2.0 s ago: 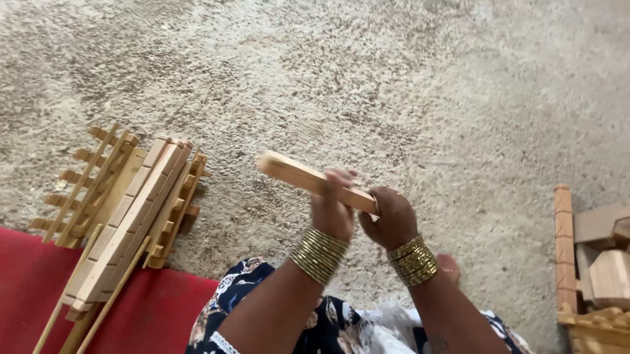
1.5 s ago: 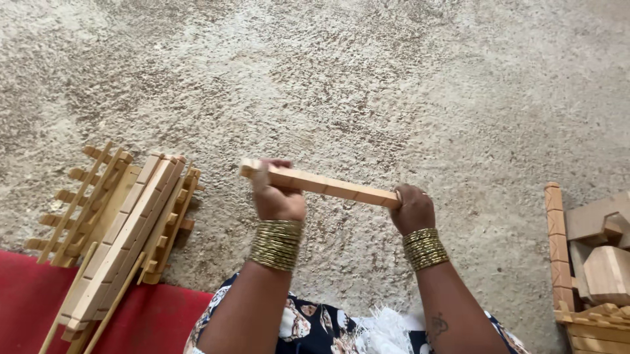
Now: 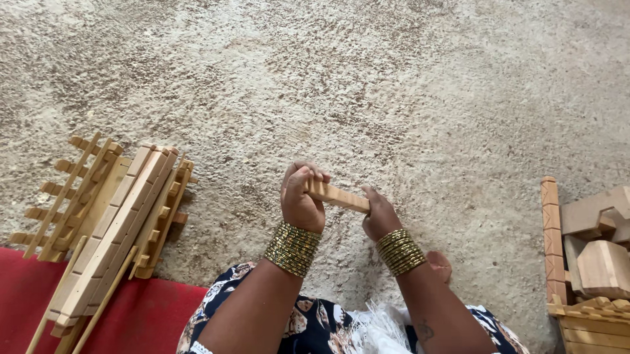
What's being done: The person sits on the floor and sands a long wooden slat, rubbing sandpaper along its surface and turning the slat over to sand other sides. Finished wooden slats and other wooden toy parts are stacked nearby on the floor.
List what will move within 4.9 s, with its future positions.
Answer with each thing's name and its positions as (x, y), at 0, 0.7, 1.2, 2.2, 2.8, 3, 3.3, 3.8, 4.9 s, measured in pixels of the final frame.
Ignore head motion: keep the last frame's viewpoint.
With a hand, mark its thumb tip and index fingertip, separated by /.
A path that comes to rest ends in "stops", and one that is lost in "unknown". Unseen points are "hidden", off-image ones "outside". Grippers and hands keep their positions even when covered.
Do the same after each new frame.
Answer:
reddish-brown sandpaper piece: hidden hidden hidden hidden (330, 196) (350, 195) (366, 185) (365, 192) (376, 192)
left hand: (306, 171)/(309, 172) (299, 171)/(295, 178) (305, 178)/(300, 182) (310, 178)/(306, 168) (306, 185)/(299, 181) (293, 180)/(287, 176) (295, 177)/(289, 174) (304, 179)/(299, 175) (315, 178)/(312, 175)
right hand: (370, 212)/(363, 186) (389, 208)/(386, 198) (378, 202)/(387, 186) (367, 198)/(364, 182) (344, 206)/(336, 188) (358, 195)/(350, 182) (376, 196)/(368, 183) (362, 195)/(362, 190) (369, 196)/(370, 189)

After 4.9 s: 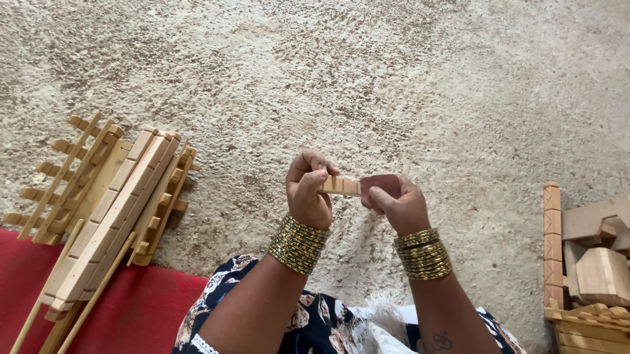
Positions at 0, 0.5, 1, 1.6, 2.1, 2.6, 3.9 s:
left hand: (321, 172)/(318, 169) (322, 173)/(320, 170) (324, 174)/(322, 171) (323, 161)/(323, 163) (316, 150)/(318, 155) (313, 152)/(316, 156) (305, 153)/(304, 162)

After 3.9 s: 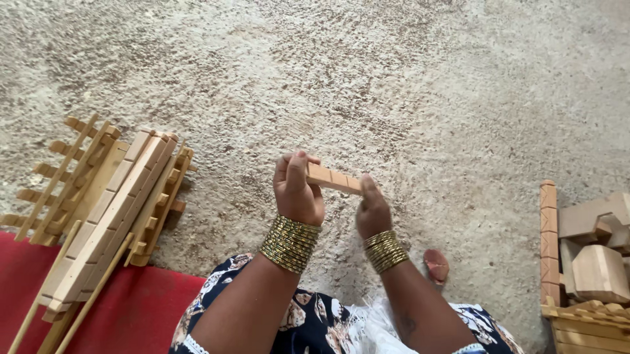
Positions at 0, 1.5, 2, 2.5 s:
long notched wooden slat: (333, 179) (289, 167) (256, 114) (395, 149)
left hand: (302, 153)/(301, 161) (322, 164)/(327, 172) (309, 149)/(316, 158) (372, 190)/(362, 182)
right hand: (367, 191)/(362, 177) (340, 194)/(343, 191) (333, 204)/(332, 204) (416, 170)/(414, 154)

